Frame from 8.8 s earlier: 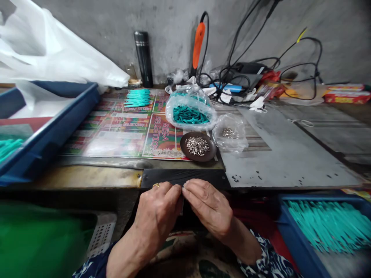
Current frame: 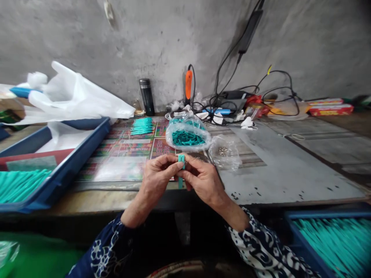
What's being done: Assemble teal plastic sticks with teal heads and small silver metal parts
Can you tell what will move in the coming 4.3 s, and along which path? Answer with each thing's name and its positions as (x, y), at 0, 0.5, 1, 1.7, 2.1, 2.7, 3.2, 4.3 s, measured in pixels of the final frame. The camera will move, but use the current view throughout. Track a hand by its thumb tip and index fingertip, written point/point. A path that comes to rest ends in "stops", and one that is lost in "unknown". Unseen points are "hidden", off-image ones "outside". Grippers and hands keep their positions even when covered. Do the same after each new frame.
teal plastic stick: (180, 171) (179, 184) (179, 180) (176, 178) (184, 185) (173, 188) (167, 191) (175, 201)
teal plastic stick: (183, 170) (182, 183) (181, 179) (179, 178) (187, 185) (175, 190) (169, 192) (177, 203)
left hand: (184, 164)/(182, 165) (183, 182)/(182, 181) (184, 179)/(182, 178) (184, 167)/(181, 171) (192, 192)/(190, 190) (179, 189)/(180, 190) (172, 191)/(174, 190) (179, 200)/(183, 201)
right hand: (175, 169)/(172, 158) (177, 187)/(175, 171) (177, 182)/(174, 168) (177, 167)/(172, 157) (184, 183)/(185, 184) (195, 149)/(191, 152) (187, 144)/(187, 143) (200, 178)/(198, 173)

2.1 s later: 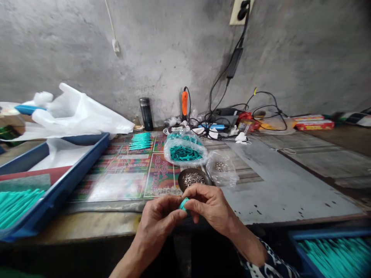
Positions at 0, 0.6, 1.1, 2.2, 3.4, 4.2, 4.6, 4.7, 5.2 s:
teal plastic stick: (183, 205) (172, 209) (165, 211) (174, 223) (182, 252) (185, 277) (186, 273) (187, 266) (177, 242)
teal plastic stick: (185, 205) (173, 210) (167, 213) (175, 225) (184, 253) hidden hidden hidden hidden
teal pointed plastic head: hidden hidden hidden (201, 193) (197, 238) (198, 267) (199, 264) (199, 261) (189, 234)
left hand: (191, 212)/(189, 210) (177, 209)/(179, 211) (170, 212)/(172, 211) (178, 222)/(182, 223) (186, 249)/(192, 248) (189, 273)/(191, 275) (191, 267)/(192, 269) (191, 264)/(192, 263) (180, 237)/(184, 236)
right hand: (183, 203)/(183, 204) (192, 166)/(189, 168) (185, 159)/(185, 158) (198, 196)/(197, 191) (194, 243)/(192, 235) (194, 272)/(191, 270) (196, 268)/(193, 265) (196, 265)/(193, 262) (204, 197)/(200, 194)

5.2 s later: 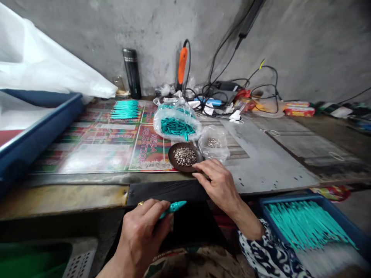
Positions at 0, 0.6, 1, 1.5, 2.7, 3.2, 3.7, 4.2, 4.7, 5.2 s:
teal plastic stick: (164, 213) (157, 208) (157, 212) (163, 217) hidden hidden hidden hidden hidden (157, 204)
teal pointed plastic head: (177, 205) (170, 199) (171, 202) (173, 210) (177, 211) (186, 209) (179, 214) (187, 210) (181, 203) (168, 196)
left hand: (169, 209)/(172, 207) (163, 202)/(164, 202) (162, 206)/(165, 206) (166, 212)/(169, 214) (172, 216)/(176, 216) (175, 217)/(178, 215) (175, 218)/(176, 217) (174, 219)/(177, 219) (172, 208)/(175, 206) (161, 200)/(163, 199)
right hand: (195, 170)/(191, 168) (192, 171)/(187, 169) (187, 170)/(187, 172) (176, 203)/(176, 208) (179, 210)/(181, 215) (176, 209)/(178, 211) (177, 204)/(178, 215) (174, 210)/(178, 218) (188, 187)/(186, 188) (188, 170)/(187, 165)

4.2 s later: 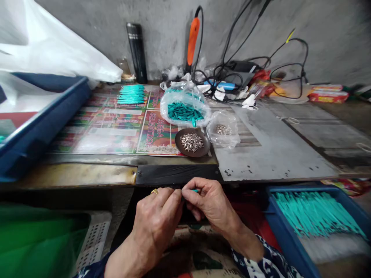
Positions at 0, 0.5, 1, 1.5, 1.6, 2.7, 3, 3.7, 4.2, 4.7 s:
teal pointed plastic head: (193, 191) (188, 184) (175, 177) (176, 179) (176, 180) (178, 186) (181, 185) (188, 182) (186, 183) (180, 174)
left hand: (180, 197)/(183, 198) (178, 188)/(181, 186) (168, 179)/(170, 180) (169, 181)/(170, 182) (168, 182)/(169, 182) (172, 190)/(175, 190) (173, 188)/(177, 188) (177, 187)/(181, 189) (178, 187)/(178, 189) (171, 178)/(172, 177)
right hand: (180, 189)/(184, 197) (194, 169)/(193, 170) (195, 155)/(194, 150) (192, 154)/(194, 156) (194, 154)/(194, 157) (184, 190)/(179, 193) (188, 195)/(177, 190) (179, 184)/(181, 186) (178, 185)/(179, 187) (185, 174)/(183, 170)

